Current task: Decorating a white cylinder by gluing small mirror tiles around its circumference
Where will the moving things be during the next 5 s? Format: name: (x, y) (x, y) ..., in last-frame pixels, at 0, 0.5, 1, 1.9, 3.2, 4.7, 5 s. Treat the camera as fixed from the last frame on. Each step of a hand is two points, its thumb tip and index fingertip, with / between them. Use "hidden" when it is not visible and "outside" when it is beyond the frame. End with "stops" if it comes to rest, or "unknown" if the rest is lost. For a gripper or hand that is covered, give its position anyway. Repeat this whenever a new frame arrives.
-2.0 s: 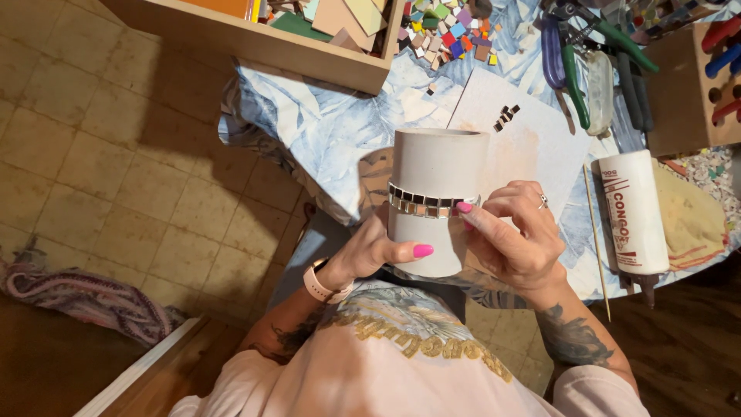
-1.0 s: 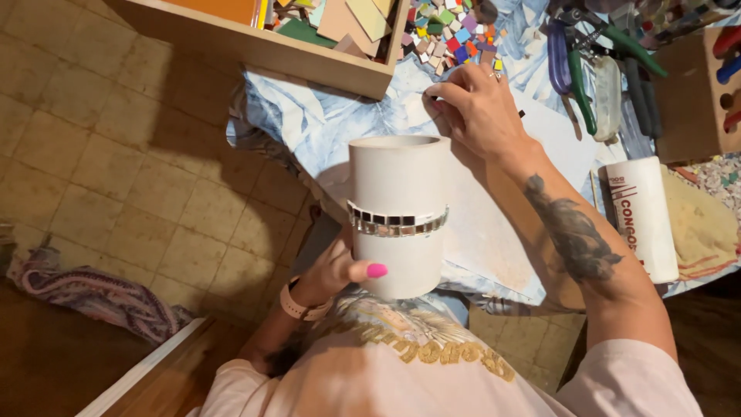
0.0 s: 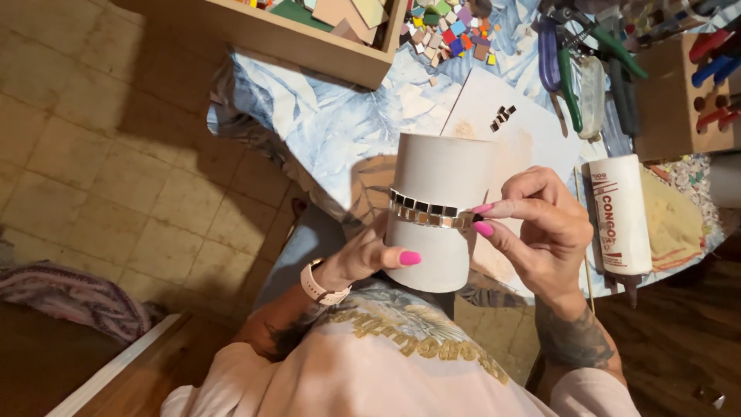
left hand: (408, 260)/(436, 212) (408, 261)/(435, 211) (411, 258)/(439, 208) (413, 260)/(439, 214) (427, 258)/(444, 219) stops

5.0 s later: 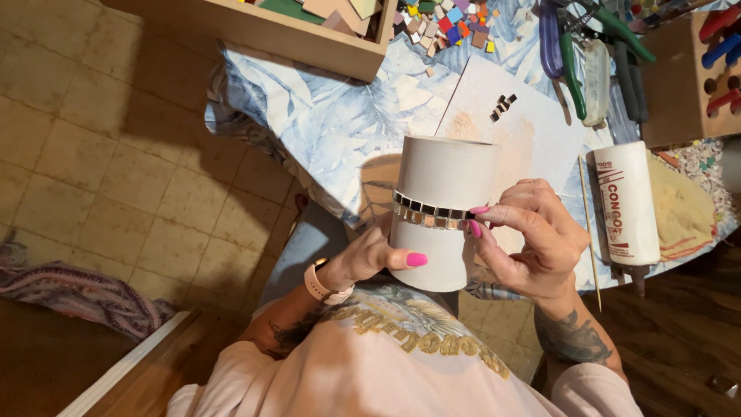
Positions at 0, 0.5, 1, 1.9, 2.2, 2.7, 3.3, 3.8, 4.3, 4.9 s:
small square mirror tile: (468, 214) (468, 216) (469, 217) (468, 219) (468, 218) (470, 219) (468, 224) (469, 232) (468, 219) (464, 216)
small square mirror tile: (428, 72) (428, 72) (428, 72) (428, 72) (428, 72) (428, 72) (428, 72) (421, 71) (456, 128) (519, 231)
left hand: (424, 261)/(441, 217) (426, 259)/(443, 217) (423, 260)/(442, 217) (424, 260)/(441, 220) (424, 260)/(440, 220) (427, 262)/(445, 221) (409, 268)/(437, 216) (408, 273)/(436, 218) (420, 263)/(414, 271) (406, 260)/(434, 211)
right hand: (474, 218)/(479, 216) (476, 216)/(481, 214) (483, 224)/(484, 227) (478, 221)/(474, 226) (477, 222)/(475, 225) (478, 222)/(483, 217) (475, 74)/(462, 68) (430, 76)/(436, 69) (562, 141)/(566, 131) (515, 244)/(529, 230)

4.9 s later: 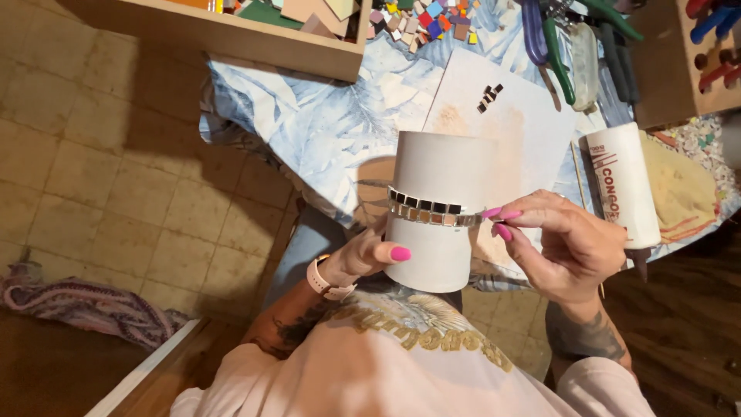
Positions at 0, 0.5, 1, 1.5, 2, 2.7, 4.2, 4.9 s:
small square mirror tile: (497, 220) (487, 214) (471, 213) (468, 212) (468, 213) (473, 215) stops
left hand: (398, 256)/(424, 207) (399, 258)/(428, 210) (399, 258)/(432, 209) (408, 253)/(429, 208) (409, 256)/(432, 204) stops
right hand: (500, 234)/(511, 219) (491, 230)/(498, 210) (477, 226)/(483, 209) (472, 217)/(481, 208) (470, 217)/(479, 205) (468, 226)/(478, 209) stops

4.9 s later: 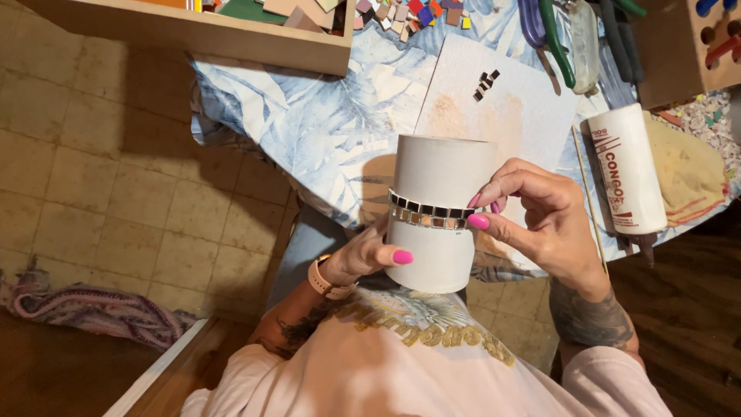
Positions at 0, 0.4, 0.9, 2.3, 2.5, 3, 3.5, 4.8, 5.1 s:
white cylinder with mirror tile band: (437, 213) (437, 215) (438, 214) (438, 214) (439, 215) (439, 214) (439, 215) (411, 154) (411, 159)
small square mirror tile: (455, 213) (456, 215) (456, 213) (457, 214) (458, 215) (457, 214) (457, 215) (421, 150) (422, 156)
small square mirror tile: (468, 213) (468, 215) (469, 213) (472, 215) (473, 216) (472, 215) (474, 215) (435, 149) (443, 177)
left hand: (405, 257)/(426, 207) (407, 258)/(431, 204) (404, 255)/(425, 203) (404, 256)/(426, 202) (405, 257)/(426, 202) (403, 257)/(427, 206) (407, 257)/(431, 209) (381, 204)/(381, 160) (381, 201)/(381, 167)
right hand: (467, 223)/(475, 208) (467, 224)/(477, 209) (470, 222)/(480, 201) (478, 216)/(487, 210) (478, 214)/(489, 211) (476, 215)/(486, 210) (482, 226)/(482, 225) (449, 195)/(469, 185) (444, 188)/(459, 178)

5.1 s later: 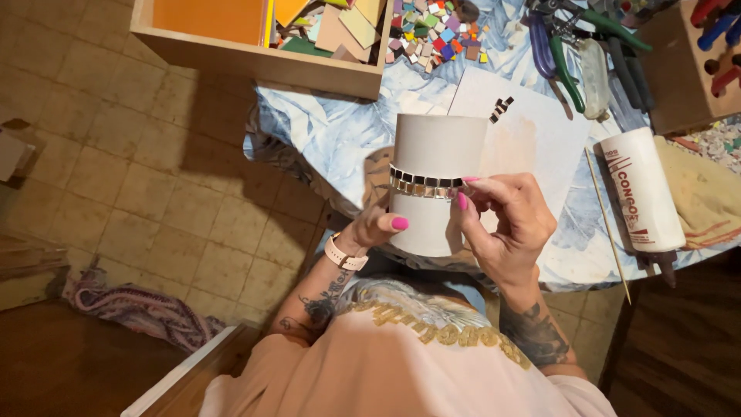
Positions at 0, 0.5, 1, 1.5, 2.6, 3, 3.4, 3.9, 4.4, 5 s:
small square mirror tile: (457, 182) (464, 184) (468, 187) stops
left hand: (406, 223)/(407, 189) (407, 228)/(414, 192) (407, 228)/(418, 207) (407, 229)/(425, 190) (413, 231)/(410, 236) (412, 236)/(413, 236) (411, 227)/(426, 179) (408, 227)/(422, 179) (402, 236)/(425, 183) (408, 230)/(423, 179)
right hand: (458, 192)/(471, 182) (465, 189)/(475, 180) (467, 191)/(478, 184) (468, 193)/(479, 186) (474, 197)/(474, 192) stops

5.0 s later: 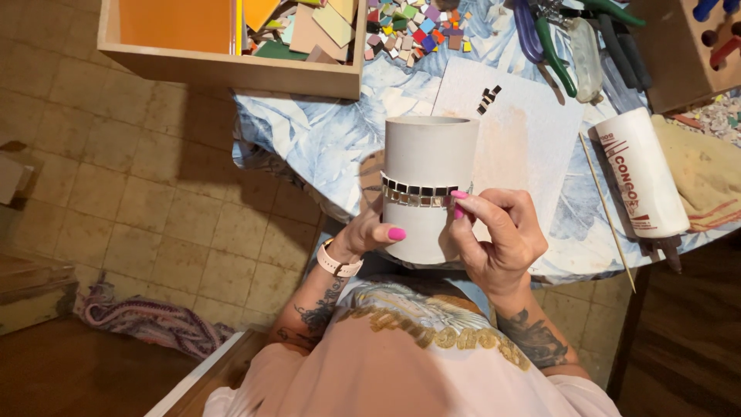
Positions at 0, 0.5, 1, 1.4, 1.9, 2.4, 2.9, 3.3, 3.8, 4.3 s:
left hand: (400, 234)/(412, 179) (402, 232)/(415, 178) (400, 237)/(417, 192) (402, 240)/(418, 198) (406, 229)/(420, 179) (403, 227)/(422, 190) (399, 229)/(422, 180) stops

